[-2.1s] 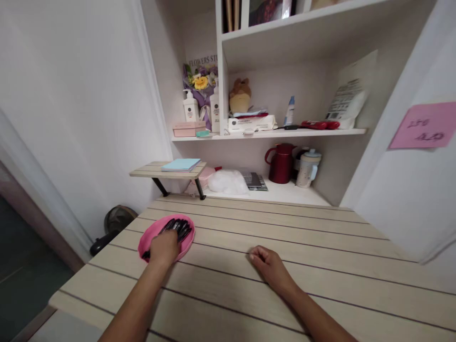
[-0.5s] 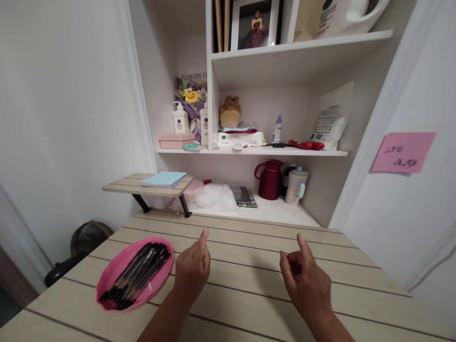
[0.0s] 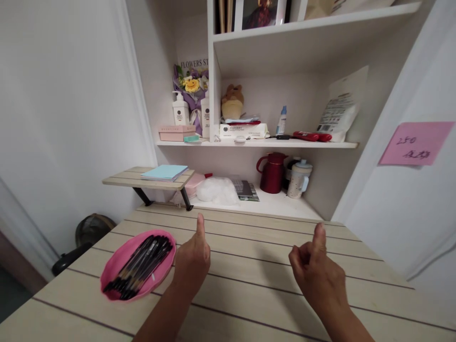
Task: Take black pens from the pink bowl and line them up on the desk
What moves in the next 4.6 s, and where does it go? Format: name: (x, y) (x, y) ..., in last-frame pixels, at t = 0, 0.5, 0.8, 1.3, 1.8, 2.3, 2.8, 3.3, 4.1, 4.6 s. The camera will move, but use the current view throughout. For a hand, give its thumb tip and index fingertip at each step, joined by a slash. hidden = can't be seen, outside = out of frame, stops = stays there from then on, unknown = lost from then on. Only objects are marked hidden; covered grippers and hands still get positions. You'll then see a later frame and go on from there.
pink bowl of black pens: (139, 265) (139, 265) (139, 265) (141, 265) (143, 265) (147, 266) (174, 279) stops
left hand: (200, 241)/(199, 218) (204, 244)/(204, 220) (217, 249)/(212, 246) unknown
right hand: (297, 249)/(321, 226) (294, 251)/(314, 228) (267, 270)/(272, 271) (261, 317)/(269, 329) (260, 317)/(271, 329) (190, 310)/(184, 276) (214, 318)/(207, 277) (266, 323)/(265, 331) (317, 248)/(301, 258) unknown

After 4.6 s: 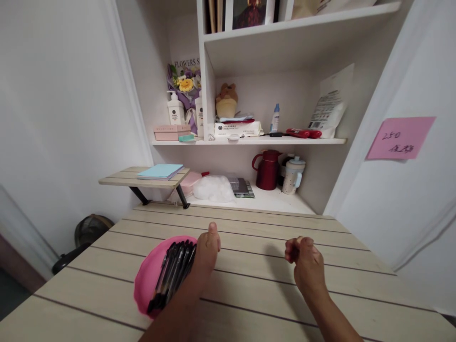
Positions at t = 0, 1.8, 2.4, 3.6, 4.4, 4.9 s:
black pen: hidden hidden hidden (283, 273) (280, 295) (284, 290)
left hand: (211, 225)/(217, 251) (178, 268)/(169, 265) (171, 267)/(167, 269) (287, 271)/(281, 277) (291, 280)/(289, 282) (294, 284)/(291, 293)

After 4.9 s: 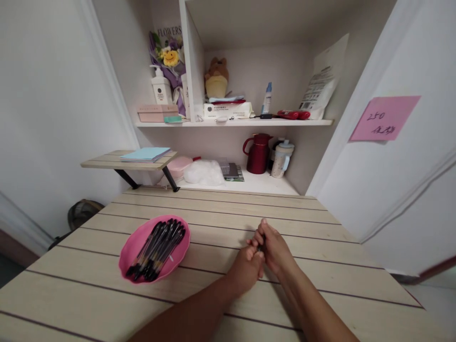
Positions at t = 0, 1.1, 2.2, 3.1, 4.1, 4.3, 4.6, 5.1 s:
black pen: (256, 256) (257, 272) (252, 253) (252, 259) (253, 259) (252, 256) (255, 251) (279, 247)
left hand: (266, 251)/(263, 259) (271, 258)/(268, 269) (257, 244)/(259, 253) (257, 241)/(260, 252) (256, 244)/(262, 250) (254, 241)/(256, 247) (254, 240)/(254, 237) (267, 236)/(268, 234)
right hand: (264, 219)/(263, 235) (284, 214)/(280, 233) (253, 226)/(262, 235) (256, 225)/(254, 233) (263, 220)/(263, 224) (256, 224)/(260, 230) (258, 238)/(262, 244) (277, 241)/(281, 246)

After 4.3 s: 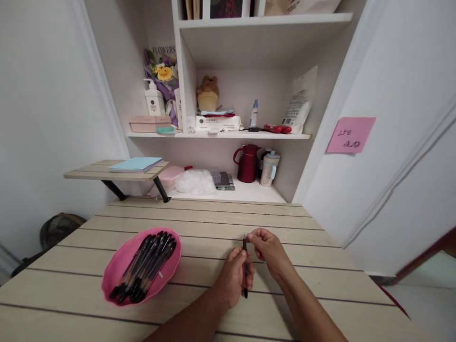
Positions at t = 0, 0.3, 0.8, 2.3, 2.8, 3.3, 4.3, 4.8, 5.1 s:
black pen: (245, 267) (248, 262) (270, 257) hidden (301, 224) stops
left hand: (247, 251)/(249, 257) (247, 250)/(247, 247) (259, 246)/(260, 244) (272, 258)/(270, 259) stops
right hand: (248, 234)/(252, 240) (250, 248)/(255, 255) (268, 251)/(272, 255) unknown

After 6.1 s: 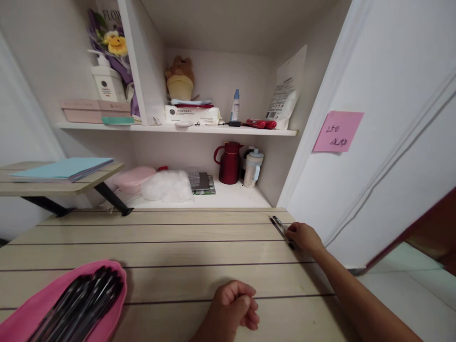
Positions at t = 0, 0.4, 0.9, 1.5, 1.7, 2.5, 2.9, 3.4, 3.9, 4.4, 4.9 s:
left hand: (254, 298)/(253, 296) (254, 297)/(253, 296) (254, 298)/(253, 297) (255, 298)/(253, 296) (254, 298)/(253, 297) (254, 299)/(253, 298) (253, 298)/(252, 297) (253, 297)/(253, 297) (253, 297)/(253, 297) (254, 296)/(253, 295) (248, 315)/(251, 306)
right hand: (288, 233)/(289, 236) (286, 231)/(287, 234) (284, 231)/(292, 241) (282, 235)/(289, 243) (282, 234)/(289, 243) (290, 233)/(287, 235) (287, 232)/(287, 233) (286, 231)/(285, 234) (286, 230)/(286, 234) (298, 233)/(297, 238) outside

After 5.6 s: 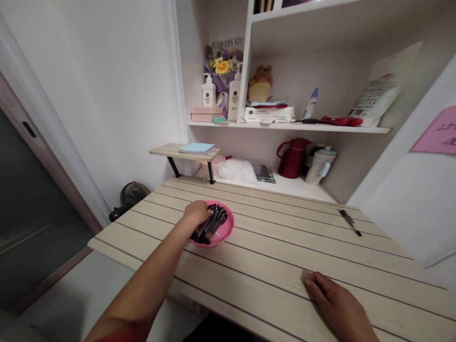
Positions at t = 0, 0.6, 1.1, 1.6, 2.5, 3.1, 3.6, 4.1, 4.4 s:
black pen: hidden (261, 233) (305, 243) (302, 251) (297, 244) (302, 234) (301, 237) stops
clear and black pen cap: hidden (270, 213) (315, 228) (349, 230) (332, 218) (334, 205) (337, 203) stops
left hand: (213, 211)/(206, 214) (266, 224)/(265, 225) (310, 237)/(310, 243) (311, 245)/(313, 248) (303, 233)/(307, 238) (305, 230)/(307, 233) (306, 229)/(305, 231) (302, 228)/(296, 228) (303, 230)/(299, 230)
right hand: (307, 281)/(310, 291) (296, 245)/(290, 251) (303, 221)/(303, 234) (338, 222)/(325, 230) (337, 225)/(331, 222) (337, 208)/(333, 209) (316, 211)/(313, 221) (325, 216)/(321, 222) (327, 217)/(325, 216)

